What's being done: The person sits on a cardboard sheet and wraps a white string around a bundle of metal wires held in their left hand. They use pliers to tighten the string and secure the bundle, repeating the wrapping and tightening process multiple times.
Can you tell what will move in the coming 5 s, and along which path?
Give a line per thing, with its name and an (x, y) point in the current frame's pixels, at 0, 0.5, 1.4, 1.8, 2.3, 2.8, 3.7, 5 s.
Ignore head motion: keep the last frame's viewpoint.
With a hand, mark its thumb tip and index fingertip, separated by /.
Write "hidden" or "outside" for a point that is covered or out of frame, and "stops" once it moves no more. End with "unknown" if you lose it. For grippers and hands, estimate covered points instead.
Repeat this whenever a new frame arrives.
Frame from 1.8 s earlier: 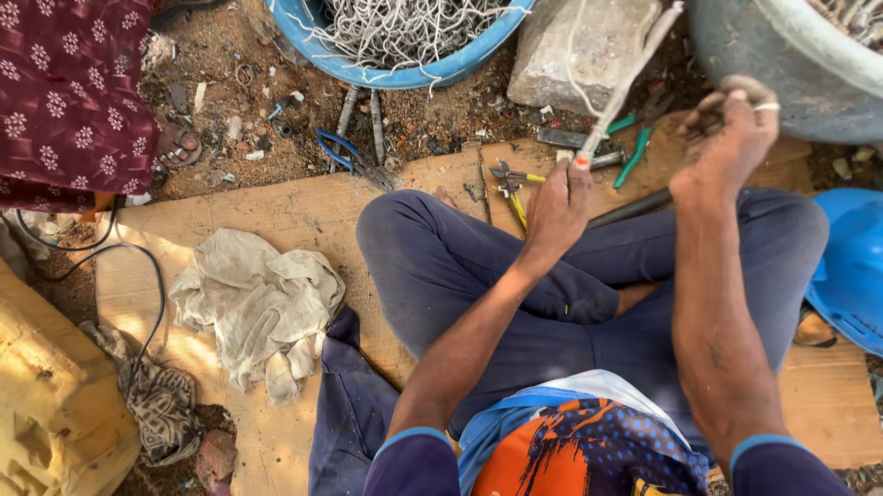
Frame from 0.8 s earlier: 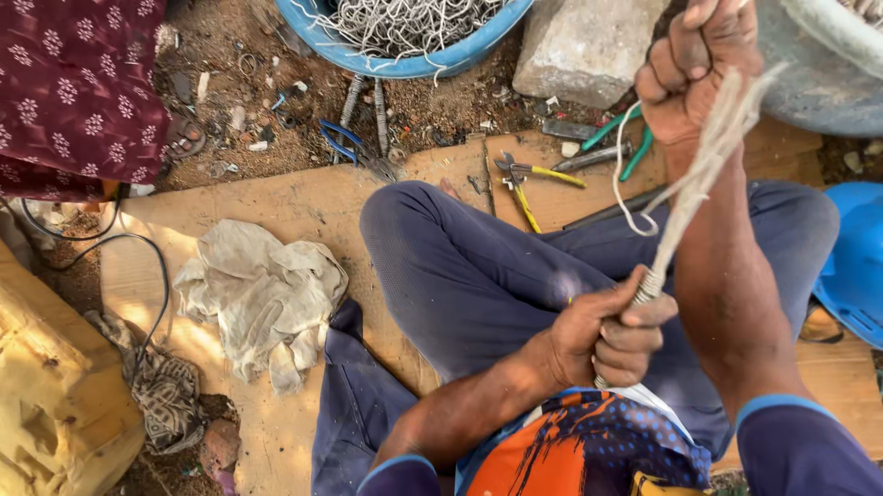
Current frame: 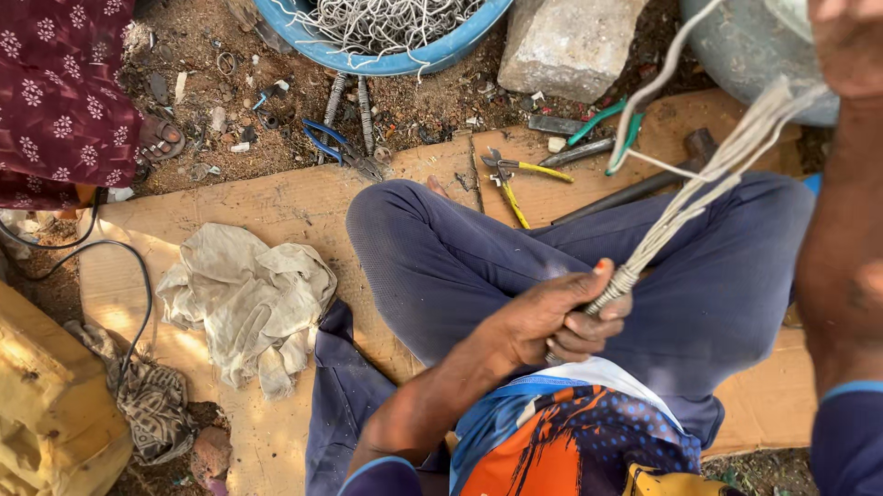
bundle of whitish metal wires: (660, 237) (609, 157) (443, 105) (504, 88) (588, 86) (646, 89) (580, 101) (477, 89)
white string strand: (632, 110) (713, 119) (634, 91) (605, 80) (626, 145) (669, 173) (630, 151) hidden
left hand: (599, 262)/(601, 312) (553, 203)/(558, 227) (472, 148)/(470, 145) (544, 123)/(555, 121) (607, 112)/(598, 111) (641, 135)/(646, 119) (586, 137)/(578, 132) (496, 133)/(479, 108)
right hand: outside outside/(839, 10) (818, 18)/(784, 36) (660, 96)/(651, 72) (597, 154)/(589, 145) (602, 208)/(612, 119) (588, 149)/(602, 148) unknown

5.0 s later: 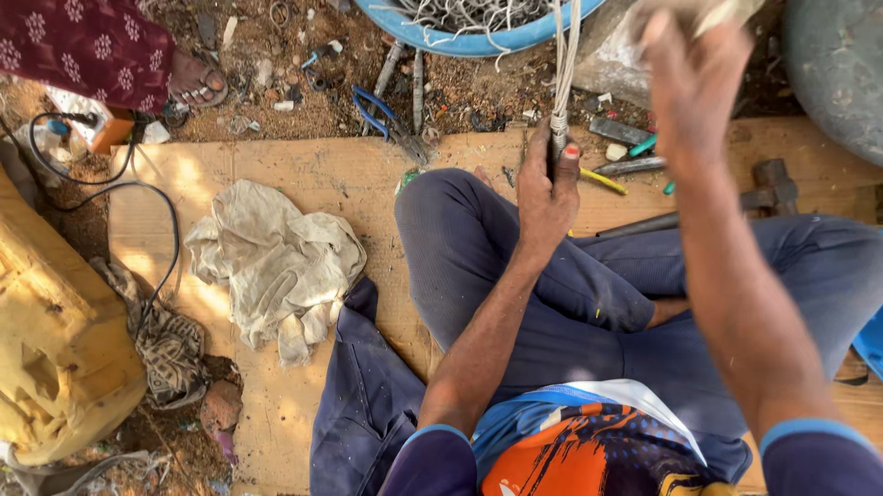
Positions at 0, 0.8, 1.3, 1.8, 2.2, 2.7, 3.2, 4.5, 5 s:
bundle of whitish metal wires: (561, 99) (637, 130) (664, 188) (711, 161) (693, 142) (730, 200) (723, 222) (782, 198) (765, 304)
white string strand: hidden (666, 161) (628, 198) (761, 168) (764, 155) (692, 210) (678, 233) (717, 179) (663, 307)
left hand: (573, 150)/(558, 119) (614, 171)/(616, 171) (636, 212)/(641, 251) (664, 197)/(675, 205) (666, 170)/(685, 184) (680, 221)/(683, 260) (681, 259)/(693, 287) (709, 229)/(701, 219) (711, 306)/(718, 349)

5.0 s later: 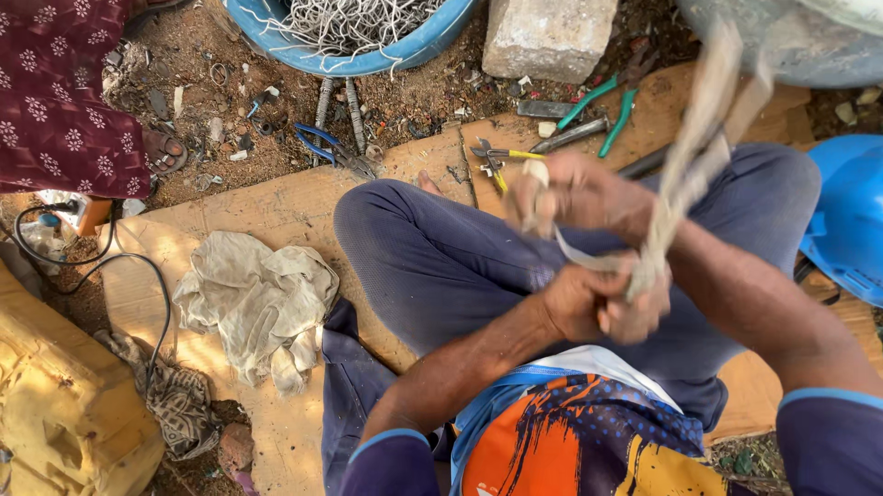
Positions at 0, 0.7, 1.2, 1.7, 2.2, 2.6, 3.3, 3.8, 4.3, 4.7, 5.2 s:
bundle of whitish metal wires: (666, 220) (666, 203) (664, 150) (695, 370) (667, 148) (564, 81) (637, 178) (544, 85) (583, 141) (610, 149) (546, 96)
white string strand: (563, 241) (584, 190) (605, 132) (529, 337) (631, 242) (582, 147) (592, 149) (579, 109) (618, 123) (559, 138) (607, 105)
left hand: (620, 234)/(638, 273) (632, 232)/(633, 264) (604, 196)/(606, 204) (679, 382)/(689, 390) (616, 191)/(621, 181) (547, 121)/(532, 103) (606, 207)/(631, 247) (530, 122)/(519, 118) (561, 161)/(576, 202) (587, 185)/(614, 220) (536, 127)/(541, 131)
right hand: (554, 190)/(543, 213) (567, 115)/(565, 152) (637, 49)/(628, 80) (506, 313)/(483, 311) (612, 117)/(606, 126) (615, 141)/(619, 117) (557, 101)/(554, 102) (624, 140)/(623, 131) (602, 119)/(604, 120) (521, 102)/(513, 107) (668, 123)/(669, 118)

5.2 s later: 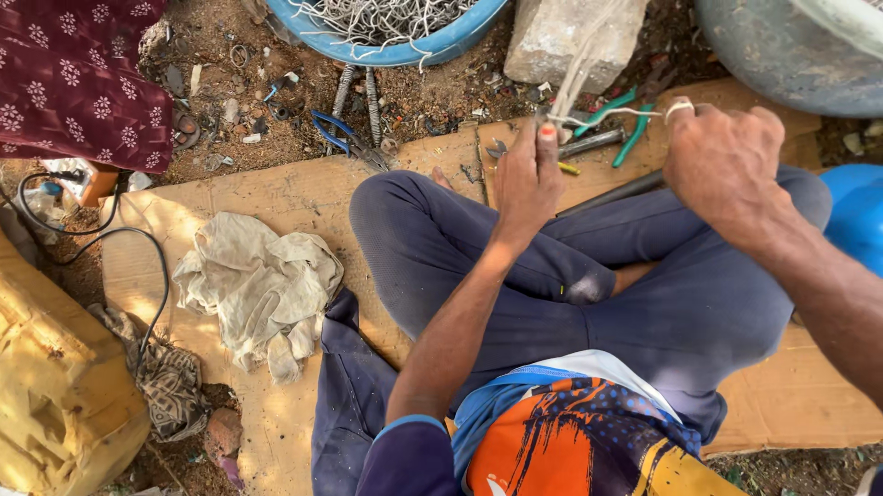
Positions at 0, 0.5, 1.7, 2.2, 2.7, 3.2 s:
bundle of whitish metal wires: (564, 99) (695, 228) (476, 161) (521, 66) (512, 88) (548, 124)
white string strand: (624, 112) (627, 192) hidden (555, 166) (595, 158) (568, 187)
left hand: (553, 130)/(557, 134) (676, 244)/(665, 280) (469, 198)/(492, 210) (538, 82)/(561, 57) (535, 100)/(554, 116) (562, 144)/(564, 166)
right hand: (683, 133)/(684, 129) (572, 126)/(558, 133) outside (558, 189)/(579, 195) (608, 159)/(587, 160) (607, 153)/(578, 150)

